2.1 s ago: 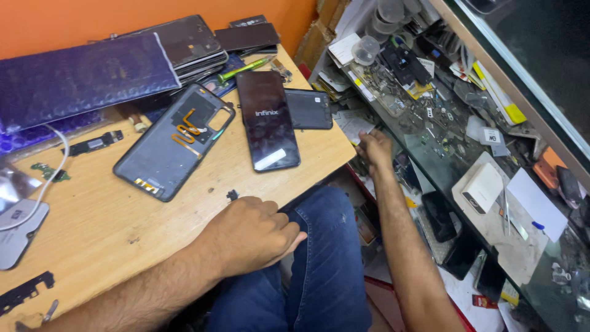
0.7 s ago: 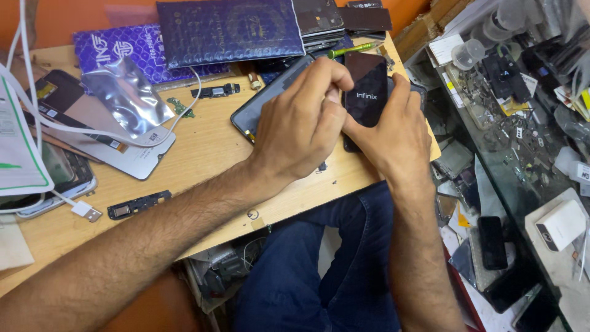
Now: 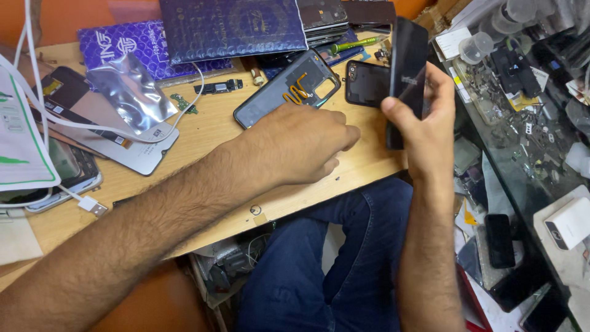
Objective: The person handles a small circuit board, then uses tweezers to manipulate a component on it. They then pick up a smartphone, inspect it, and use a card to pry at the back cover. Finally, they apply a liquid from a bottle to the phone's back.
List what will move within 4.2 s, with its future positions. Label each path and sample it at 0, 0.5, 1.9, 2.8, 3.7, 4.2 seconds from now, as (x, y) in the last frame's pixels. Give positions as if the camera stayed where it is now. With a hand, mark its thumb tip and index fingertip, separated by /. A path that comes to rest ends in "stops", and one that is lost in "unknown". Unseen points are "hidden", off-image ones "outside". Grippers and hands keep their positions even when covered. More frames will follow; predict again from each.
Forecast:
black Infinix smartphone: (407, 83) (418, 71) (438, 82) (434, 79) (397, 55) (406, 58)
left hand: (335, 157)/(338, 147) (352, 168)/(347, 166) (197, 32)/(176, 8) (269, 60)/(243, 38) (374, 113)/(360, 59) (381, 83)/(390, 44)
right hand: (389, 103)/(418, 66) (449, 82)/(409, 62) (466, 96)/(432, 78) (457, 99)/(431, 77) (450, 68)/(416, 28) (445, 74)/(417, 35)

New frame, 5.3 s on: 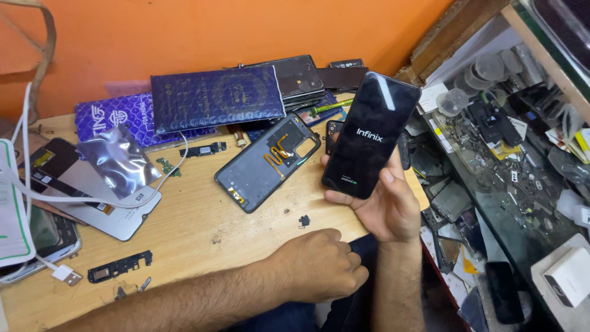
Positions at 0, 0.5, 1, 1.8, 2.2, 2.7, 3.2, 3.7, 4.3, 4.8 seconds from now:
black Infinix smartphone: (371, 136) (371, 136) (388, 137) (371, 148) (349, 153) (360, 156) (340, 151) (331, 155) (356, 161) (408, 160)
left hand: (348, 281)/(339, 276) (350, 279)/(341, 275) (343, 286)/(336, 281) outside/(379, 324) (322, 301)/(311, 286) (337, 236)/(336, 179) (316, 215)/(310, 173) (316, 226)/(313, 174) (338, 250)/(322, 196) (335, 246)/(318, 195)
right hand: (386, 170)/(370, 121) (404, 171)/(375, 120) (380, 171)/(382, 123) (364, 167)/(361, 142) (347, 170)/(349, 151) (373, 168)/(382, 142) (340, 185)/(386, 144) (325, 187)/(377, 145) (347, 207)/(394, 157) (420, 198)/(425, 170)

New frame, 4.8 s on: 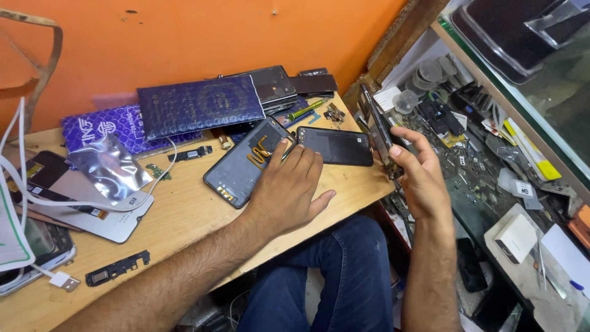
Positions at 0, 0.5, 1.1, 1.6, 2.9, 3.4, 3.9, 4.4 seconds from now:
black Infinix smartphone: (380, 132) (341, 136) (337, 134) (343, 137) stops
small black phone component: (304, 204) (304, 204) (304, 204) (304, 204) (304, 204) (307, 207) (271, 133) hidden
dark blue padded envelope: (200, 107) (200, 107) (200, 107) (200, 107) (200, 107) (200, 107) (224, 95) (223, 100)
left hand: (331, 196)/(313, 157) (331, 194)/(314, 153) (340, 185)/(342, 161) (363, 249)/(360, 244) (314, 195)/(320, 185) (306, 199)/(305, 194) (288, 135)/(284, 126) (295, 133)/(287, 122)
right hand: (392, 151)/(393, 131) (333, 162)/(359, 140) (341, 154)/(358, 132) (399, 103)/(405, 100) (383, 122)/(385, 119) stops

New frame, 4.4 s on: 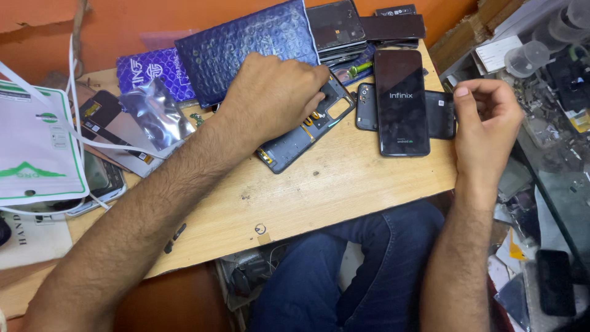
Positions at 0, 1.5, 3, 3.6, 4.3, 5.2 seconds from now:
black smartphone with round camera: hidden hidden outside outside (346, 301) (448, 225)
black patterned phone case: hidden hidden outside outside (347, 306) (449, 229)
white charging cable: hidden outside outside outside outside (184, 311)
dark blue padded envelope: (247, 46) (321, 108) stops
green and white plastic pouch: (39, 145) (39, 145) (97, 194) (178, 187) stops
left hand: (320, 96)/(312, 80) (326, 319)/(317, 311) outside outside outside (235, 327)/(224, 331)
right hand: (459, 85)/(463, 84) (478, 114)/(481, 109) (474, 122)/(451, 126) (523, 136)/(502, 131) outside/(324, 266) (427, 253)/(429, 198)

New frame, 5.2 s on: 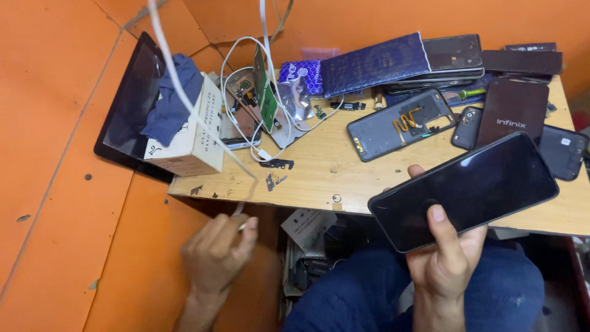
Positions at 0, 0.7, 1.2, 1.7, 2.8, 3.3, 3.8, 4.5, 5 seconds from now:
black smartphone with round camera: (464, 191) (393, 214) (397, 222) (424, 246) (425, 248) (437, 251) (438, 247) (360, 217) (333, 120)
black patterned phone case: (464, 195) (383, 206) (383, 221) (412, 249) (310, 118) (327, 60) (322, 69) (305, 56) (305, 56)
white charging cable: (221, 143) (195, 138) stops
left hand: (254, 221)/(245, 221) (346, 237)/(336, 224) (365, 260)/(354, 245) (397, 314)/(403, 272) (269, 147)/(284, 148) (298, 73)/(293, 64) (329, 98)/(305, 62) (346, 185)/(353, 172) (291, 96)/(300, 104)
right hand: (429, 208)/(454, 164) (376, 221)/(412, 182) (421, 214)/(423, 184) (488, 228)/(438, 171) (469, 234)/(413, 166) (489, 233)/(428, 168) (500, 227)/(430, 166) (424, 201)/(349, 178) (393, 130)/(394, 116)

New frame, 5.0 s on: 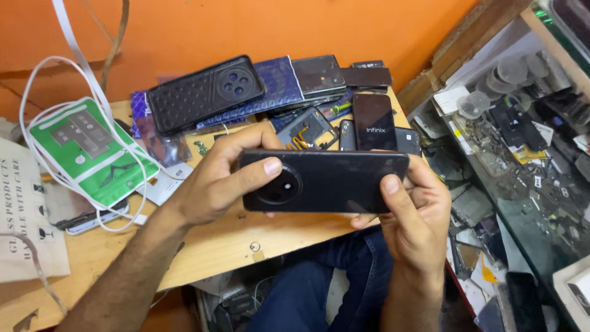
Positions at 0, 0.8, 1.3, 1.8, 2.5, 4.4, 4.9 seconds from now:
black smartphone with round camera: (324, 182) (336, 176) (342, 176) (347, 174) (307, 162) hidden hidden
left hand: (276, 167)/(277, 171) (311, 156)/(304, 169) (318, 162)/(312, 166) (324, 162)/(315, 165) (299, 206)/(300, 150) unknown
right hand: (390, 181)/(375, 163) (397, 172)/(378, 151) (400, 171)/(380, 152) (394, 168)/(380, 154) (354, 186)/(359, 170) outside outside

